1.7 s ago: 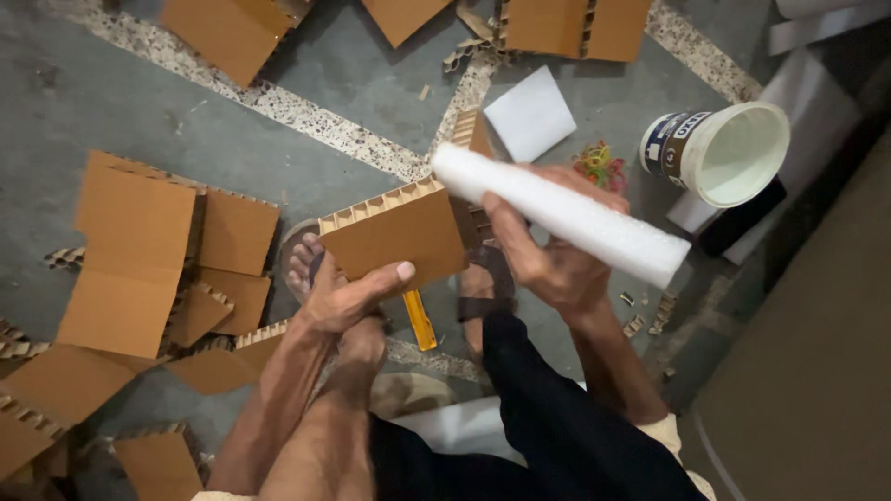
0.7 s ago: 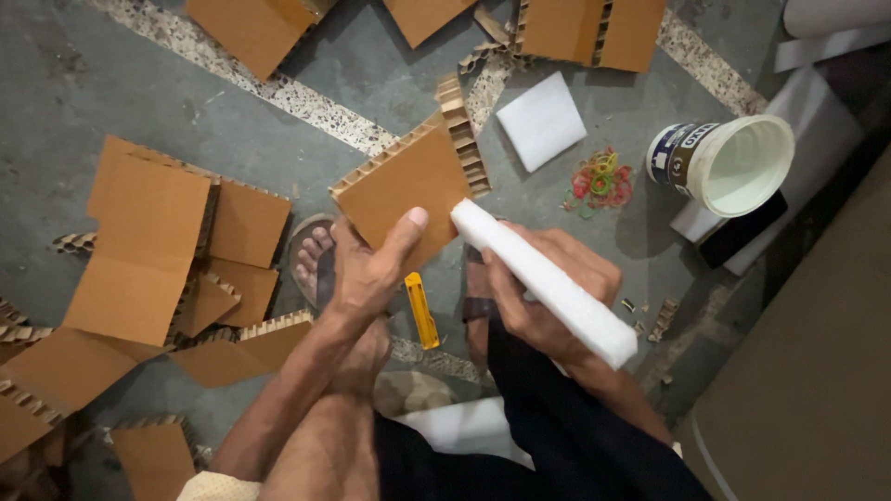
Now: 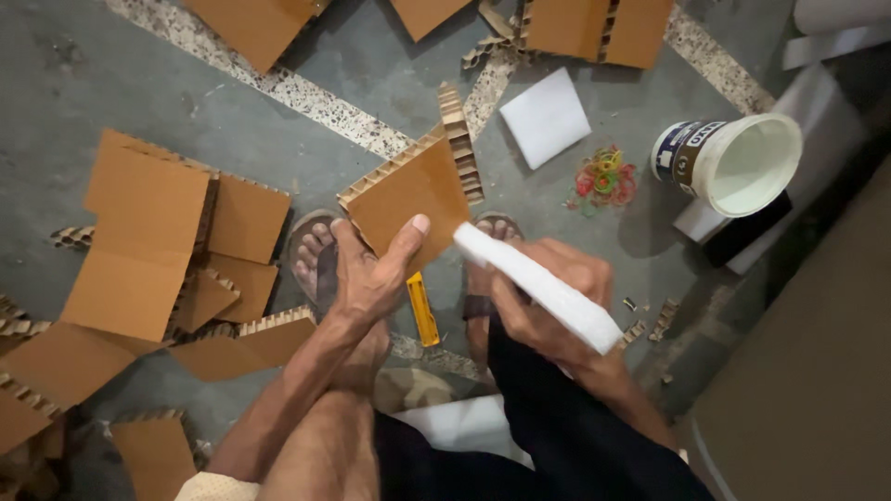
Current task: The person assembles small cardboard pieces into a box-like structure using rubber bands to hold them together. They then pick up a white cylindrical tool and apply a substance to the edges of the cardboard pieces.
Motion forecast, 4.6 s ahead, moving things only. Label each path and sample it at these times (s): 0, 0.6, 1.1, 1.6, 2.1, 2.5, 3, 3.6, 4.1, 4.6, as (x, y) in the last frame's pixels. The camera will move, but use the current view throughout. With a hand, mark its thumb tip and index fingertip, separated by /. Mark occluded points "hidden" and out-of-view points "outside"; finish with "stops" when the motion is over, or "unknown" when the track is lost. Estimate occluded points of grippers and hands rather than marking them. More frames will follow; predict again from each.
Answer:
white foam strip: (537, 287) (541, 264) (664, 238) (820, 155) (788, 140) (791, 153) (799, 164) (828, 171) (827, 177) (833, 197)
hinged honeycomb cardboard piece: (414, 192) (404, 192) (389, 99) stops
hinged honeycomb cardboard piece: (138, 246) (138, 246) (138, 246) (133, 214) (107, 212) (215, 186) (261, 134) (238, 137) (238, 108) (424, 110)
left hand: (418, 223)/(405, 206) (409, 227)/(394, 204) (333, 204)/(227, 157) (194, 263)/(93, 237) (272, 267)/(235, 275) (385, 301)/(367, 302) (297, 196)/(297, 141) (201, 183)/(131, 78) (177, 131)/(120, 72) (334, 146)/(345, 121)
right hand: (491, 261)/(495, 243) (494, 249)/(488, 252) (605, 231)/(619, 228) (767, 164)/(809, 149) (739, 153)/(765, 142) (798, 167)/(795, 168) (806, 174)/(805, 170) (811, 174)/(815, 169) (803, 177)/(808, 172) (838, 207)/(814, 193)

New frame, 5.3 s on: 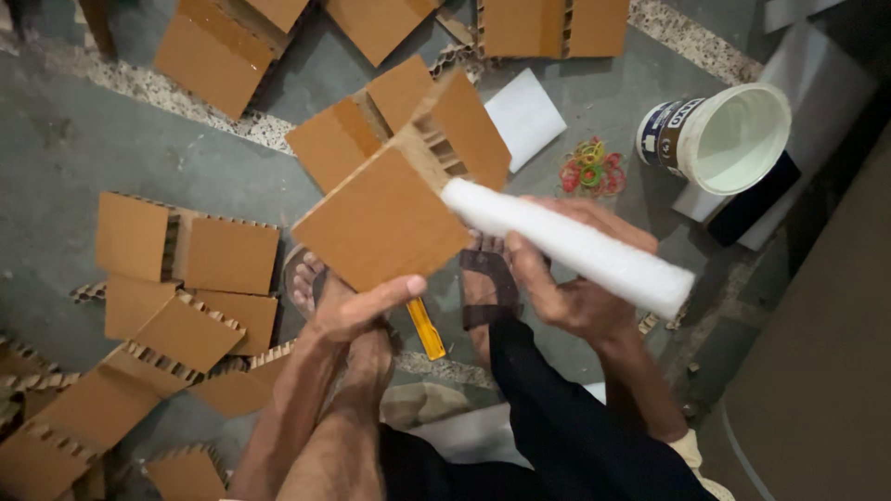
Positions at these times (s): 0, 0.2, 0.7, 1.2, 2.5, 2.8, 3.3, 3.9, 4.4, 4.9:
white foam strip: (568, 246) (563, 261) (562, 224) (556, 283) (528, 236) (524, 300) (539, 248) (549, 283) (763, 210) (779, 150)
hinged honeycomb cardboard piece: (406, 188) (416, 197) (411, 234) (414, 217) (405, 214) (400, 203) (397, 211) (144, 47) hidden hidden
left hand: (406, 278)/(409, 245) (394, 265)/(406, 240) (406, 280)/(414, 248) (392, 276)/(398, 270) (424, 255)/(393, 222) (413, 252)/(406, 225) (411, 255)/(399, 221) (349, 287)/(321, 279) (179, 267)/(102, 269) (172, 280)/(100, 291)
right hand: (517, 233)/(529, 207) (508, 250)/(518, 224) (482, 200)/(498, 187) (489, 258)/(492, 241) (454, 203)/(470, 179) (469, 266)/(472, 247) (466, 221)/(482, 205) (491, 287)/(505, 275) (695, 192)/(730, 185) (740, 162)/(789, 139)

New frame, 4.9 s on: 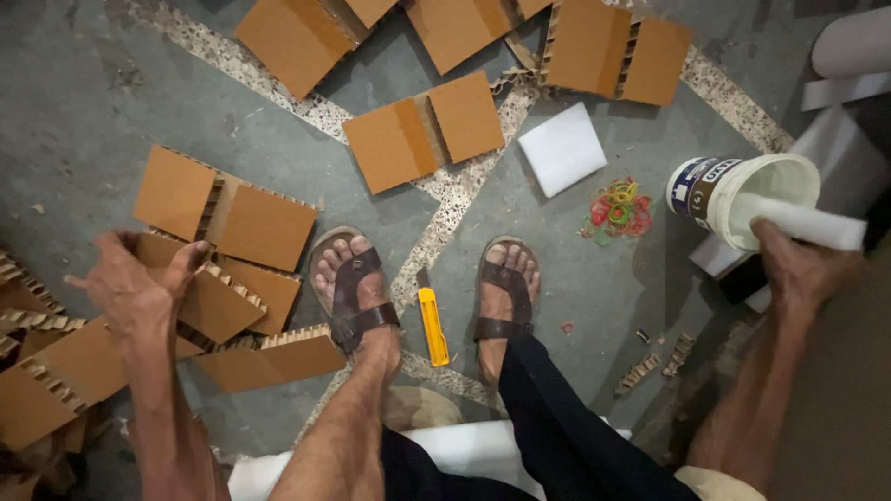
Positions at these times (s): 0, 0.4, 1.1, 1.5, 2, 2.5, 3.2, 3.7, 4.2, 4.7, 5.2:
white foam strip: (800, 221) (810, 216) (825, 228) (822, 247) (666, 263) (568, 277) (570, 250) (581, 294) (564, 310) (549, 261) (556, 313)
hinged honeycomb cardboard piece: (221, 209) (221, 209) (266, 157) (297, 164) (402, 177) (432, 208) (440, 225) (435, 202) (440, 194) (445, 226) (440, 213)
left hand: (201, 248)/(129, 246) (210, 222)/(133, 207) (310, 211)/(235, 207) (269, 215)/(249, 183) (337, 229)/(290, 170) (396, 264)/(406, 239) (404, 279)/(412, 255) (376, 252)/(394, 225) (419, 238)/(424, 214) (445, 255)/(425, 231) (435, 249)/(422, 231)
right hand: (762, 226)/(810, 212) (763, 220)/(786, 215) (826, 238)/(834, 238) (824, 251)/(820, 254) (637, 280)/(646, 254) (507, 264)/(525, 242) (501, 245)/(509, 238) (522, 290)/(533, 271) (499, 275)/(514, 258) (495, 225)/(514, 199) (507, 295)/(512, 279)

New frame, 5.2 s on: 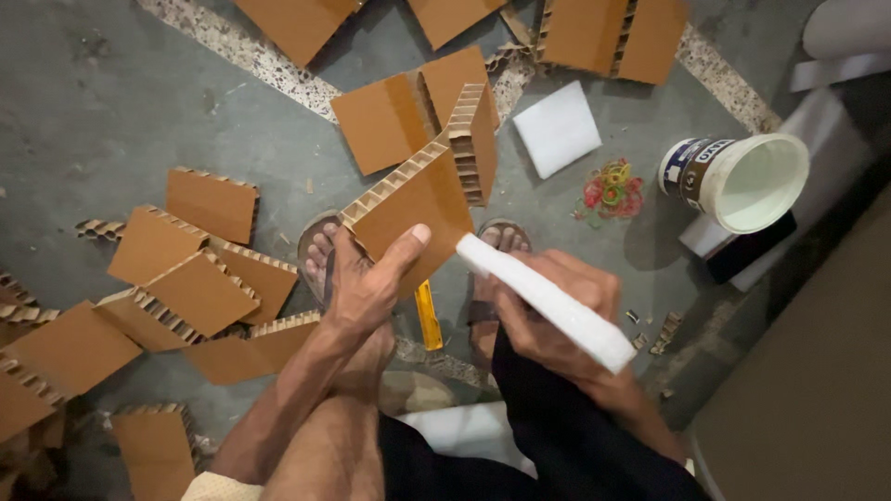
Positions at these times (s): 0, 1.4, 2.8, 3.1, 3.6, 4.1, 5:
white foam strip: (546, 301) (607, 256) (786, 170) (773, 165) (844, 202) (765, 233) (613, 241)
hinged honeycomb cardboard piece: (422, 195) (129, 48) stops
hinged honeycomb cardboard piece: (212, 205) (212, 205) (338, 285) (349, 271) (316, 240) (438, 195) (444, 226)
left hand: (417, 233)/(403, 214) (251, 220)/(132, 185) (287, 305)/(295, 261) (303, 335)/(312, 285) (308, 281)/(314, 242) (383, 243)/(397, 213) (425, 284)/(435, 249)
right hand: (494, 282)/(500, 265) (543, 251)/(558, 242) (752, 171)/(773, 168) (728, 173)/(752, 159) (827, 198)/(813, 197) (780, 244)/(756, 232) (554, 211)/(572, 187)

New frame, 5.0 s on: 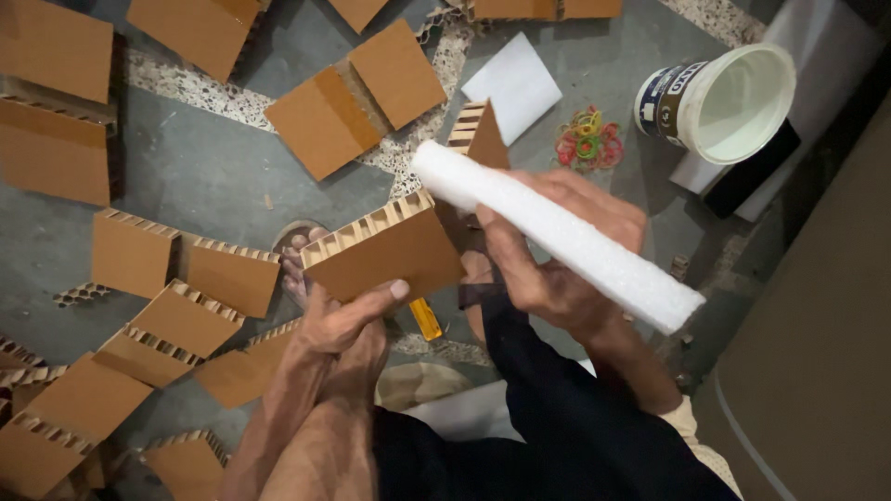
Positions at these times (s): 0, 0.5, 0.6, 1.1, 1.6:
white foam strip: (557, 234) (546, 275) (590, 282) (510, 293) (492, 269)
hinged honeycomb cardboard piece: (406, 230) (400, 194) (387, 181) (387, 186) (383, 193)
left hand: (398, 292)/(403, 254) (357, 272)/(364, 254) (356, 261)/(360, 233) (397, 250)/(395, 220) (392, 250)/(389, 220)
right hand: (490, 211)/(502, 183) (496, 267)/(501, 248) (513, 267)/(525, 250) (455, 254)/(454, 231) (442, 240)/(436, 217)

